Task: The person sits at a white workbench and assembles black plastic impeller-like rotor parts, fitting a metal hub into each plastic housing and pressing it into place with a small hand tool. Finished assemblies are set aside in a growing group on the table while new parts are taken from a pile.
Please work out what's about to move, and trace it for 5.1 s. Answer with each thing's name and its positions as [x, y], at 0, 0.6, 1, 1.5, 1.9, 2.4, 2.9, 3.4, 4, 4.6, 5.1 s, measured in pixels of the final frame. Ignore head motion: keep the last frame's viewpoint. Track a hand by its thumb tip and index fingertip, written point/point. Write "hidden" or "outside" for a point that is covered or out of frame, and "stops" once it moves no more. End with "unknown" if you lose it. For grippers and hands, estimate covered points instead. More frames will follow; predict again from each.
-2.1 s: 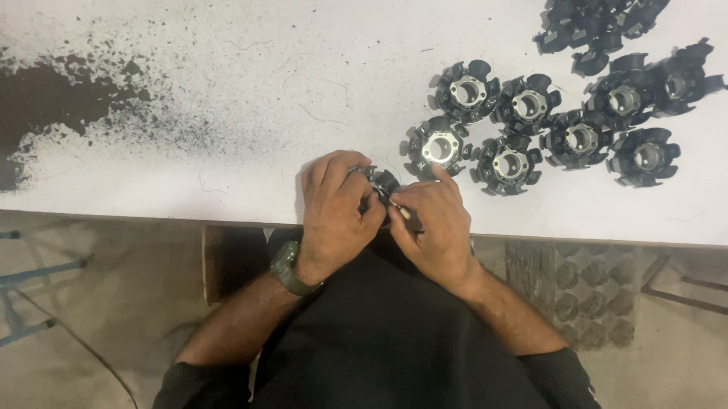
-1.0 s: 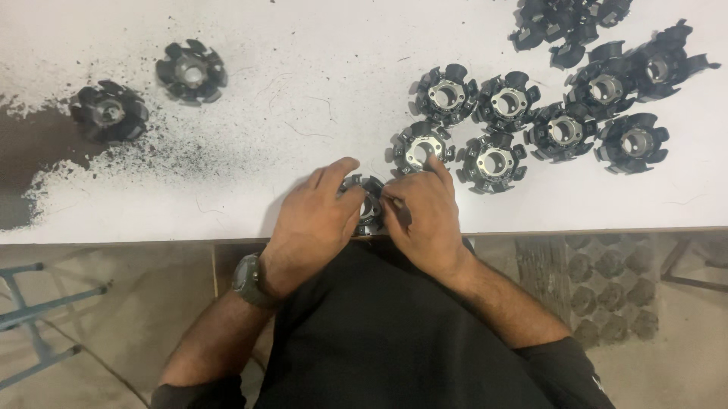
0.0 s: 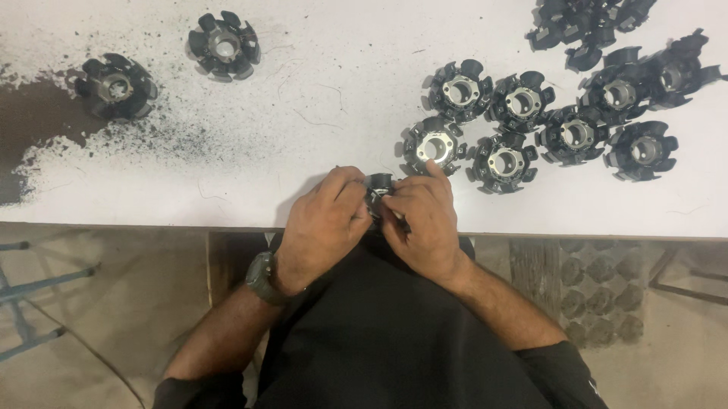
black rotor with metal hub: [373, 201] [382, 142] stops
black rotor with metal hub: [223, 47] [224, 44] [339, 190] [336, 188] [337, 190] [337, 188] [333, 191] [335, 187] [342, 192] [343, 196] [345, 198]
small blade tool with taped grip: [388, 199] [374, 197] [404, 191] [374, 190] [368, 192] [371, 191] [372, 190] [373, 185] [370, 185] [366, 196] [373, 194]
left hand: [362, 202]/[361, 191] [276, 60]/[210, 9] [325, 216]/[347, 147] [345, 190]/[338, 179] [350, 195]/[344, 186] [342, 185]/[336, 187] [333, 183]/[323, 176] [330, 181]/[319, 172] [335, 188]/[336, 175] [329, 193]/[327, 186] [339, 205]/[339, 193]
right hand: [385, 208]/[389, 201] [386, 200]/[387, 194] [403, 194]/[409, 185] [369, 192]/[370, 180] [368, 193]/[364, 181] [365, 193]/[364, 181] [366, 191]/[366, 180] [366, 187]/[365, 177] [368, 190]/[366, 178] [365, 200]/[362, 191] [368, 198]/[370, 188]

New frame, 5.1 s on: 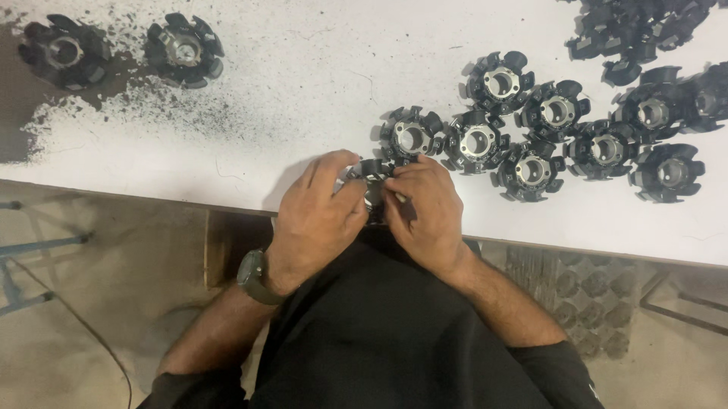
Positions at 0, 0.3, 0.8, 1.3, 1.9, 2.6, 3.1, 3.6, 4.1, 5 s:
black rotor with metal hub: [369, 191] [372, 191] [370, 190] [370, 191] [370, 190] [368, 192] [419, 142] [423, 117] stops
black rotor with metal hub: [184, 51] [184, 51] [184, 51] [184, 51] [184, 51] [184, 51] [184, 51] [337, 168] [391, 198] [385, 196]
black rotor with metal hub: [477, 141] [477, 141] [477, 141] [477, 141] [477, 141] [477, 141] [491, 133] stops
black rotor with metal hub: [499, 83] [499, 83] [499, 83] [499, 83] [499, 83] [499, 83] [503, 76] [508, 70] stops
small blade tool with taped grip: [392, 190] [392, 200] [385, 200] [387, 199] [387, 200] [382, 194] [432, 139] [427, 182] [425, 212] [413, 212]
left hand: [357, 197]/[359, 185] [360, 181]/[357, 173] [356, 181]/[353, 174] [348, 188]/[350, 177] [354, 184]/[351, 176] [349, 190]/[349, 180] [196, 69]/[121, 32] [366, 209]/[336, 117] [393, 214]/[400, 190] [383, 208]/[383, 197]
right hand: [386, 193]/[391, 184] [386, 199]/[390, 190] [379, 202]/[384, 192] [379, 198]/[383, 190] [379, 199]/[384, 188] [381, 196]/[378, 189] [428, 144]/[431, 137] [422, 186]/[426, 177] [423, 209]/[433, 198] [404, 211]/[411, 200]

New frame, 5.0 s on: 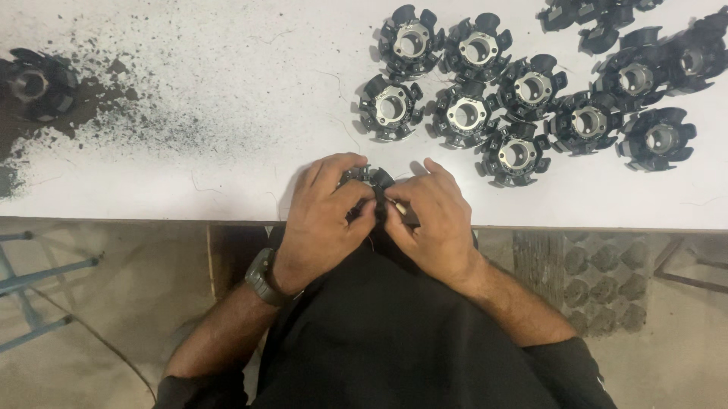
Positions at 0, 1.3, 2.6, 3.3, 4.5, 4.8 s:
small blade tool with taped grip: [397, 206] [397, 207] [412, 197] [392, 194] [389, 185] [390, 201]
left hand: [367, 204]/[365, 194] [364, 198]/[361, 191] [343, 190]/[332, 179] [355, 185]/[346, 172] [352, 191]/[357, 180] [351, 183]/[355, 172]
right hand: [389, 205]/[394, 193] [388, 207]/[391, 194] [399, 192]/[404, 184] [383, 192]/[388, 182] [386, 190]/[389, 181] [384, 203]/[387, 195]

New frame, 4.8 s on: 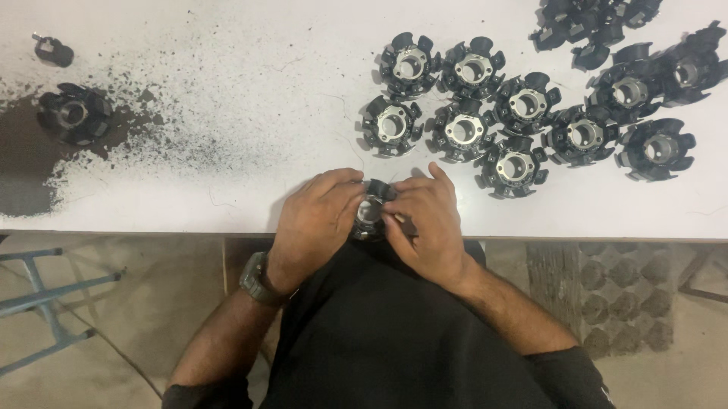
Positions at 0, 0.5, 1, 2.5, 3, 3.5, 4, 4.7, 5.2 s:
black rotor with metal hub: [369, 210] [368, 212] [372, 212] [448, 155] [453, 147] stops
black rotor with metal hub: [73, 112] [73, 112] [73, 112] [341, 166] [364, 185] [363, 189] stops
black rotor with metal hub: [463, 130] [463, 130] [463, 130] [467, 93] stops
black rotor with metal hub: [472, 68] [472, 68] [472, 68] [474, 36] [475, 30] stops
small blade tool with taped grip: [394, 214] [396, 216] [399, 216] [470, 148] [422, 186] [394, 203] [396, 200] [394, 199] [397, 189]
left hand: [356, 197]/[360, 187] [359, 201]/[361, 191] [360, 207]/[360, 195] [371, 189]/[318, 120] [380, 204]/[376, 188] [361, 196]/[360, 185] [370, 189]/[364, 186] [369, 195]/[361, 193] [364, 198]/[349, 182]
right hand: [388, 216]/[390, 208] [387, 217]/[389, 208] [389, 215]/[391, 208] [462, 150]/[466, 140] [422, 193]/[432, 180] [389, 204]/[389, 190] [389, 199]/[391, 189] [390, 198]/[386, 190] [394, 192]/[395, 182]

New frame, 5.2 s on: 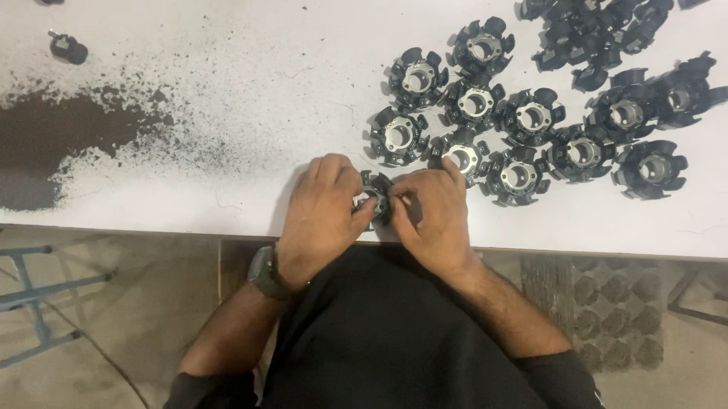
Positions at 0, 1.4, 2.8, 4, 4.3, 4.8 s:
black rotor with metal hub: [398, 135] [398, 135] [398, 133] [559, 193] outside outside
black rotor with metal hub: [458, 159] [458, 159] [458, 159] [558, 199] outside outside
black rotor with metal hub: [370, 200] [376, 205] [397, 129] [571, 188] outside outside
black rotor with metal hub: [518, 177] [518, 177] [511, 180] [697, 182] outside outside
black rotor with metal hub: [581, 153] [581, 153] [581, 153] [682, 184] outside outside
black rotor with metal hub: [651, 169] [651, 169] [651, 169] [668, 185] outside outside
black rotor with metal hub: [624, 112] [624, 112] [624, 112] [624, 112] [624, 112] [618, 129]
small blade tool with taped grip: [400, 198] [393, 210] [441, 207] stops
left hand: [367, 206]/[354, 189] [357, 204]/[357, 193] [407, 167]/[395, 88] [533, 237]/[584, 169] [703, 227]/outside [590, 176]/[584, 155]
right hand: [398, 200]/[399, 190] [388, 215]/[388, 202] [472, 202]/[501, 182] [625, 200]/[671, 193] outside [621, 138]/[647, 109]

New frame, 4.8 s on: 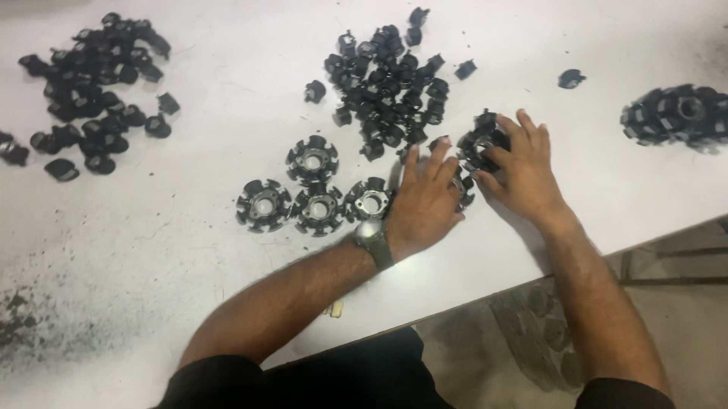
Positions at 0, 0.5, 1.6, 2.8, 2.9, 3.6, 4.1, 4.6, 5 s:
black rotor with metal hub: [264, 206] [261, 200] [302, 258] hidden hidden hidden hidden hidden hidden
black rotor with metal hub: [318, 209] [318, 209] [301, 267] hidden hidden hidden hidden hidden hidden
black rotor with metal hub: [312, 161] [312, 161] [364, 212] hidden hidden hidden hidden hidden hidden
small blade tool with taped grip: [336, 308] [336, 308] [336, 308] [386, 191] [348, 201] [329, 269] [349, 278] [323, 299] [287, 296]
bunch of small black plastic pieces: [9, 148] [9, 148] [9, 148] [9, 148] [9, 148] outside [277, 251] [267, 260] [267, 260]
small black plastic piece: outside outside outside outside outside outside [260, 261] [248, 283] [283, 315]
left hand: [459, 220]/[449, 204] [286, 232]/[268, 203] [312, 291]/[309, 257] [327, 281]/[336, 222] [327, 363]/[344, 295] outside [293, 271]/[284, 229] [254, 294]/[250, 273] [293, 328]/[292, 310]
right hand: [476, 177]/[482, 150] [381, 232]/[390, 209] [380, 236]/[385, 208] [390, 185]/[397, 169] [358, 198]/[365, 184] [350, 261]/[345, 257] [368, 281]/[367, 263] [350, 304]/[340, 299] [299, 326]/[299, 301]

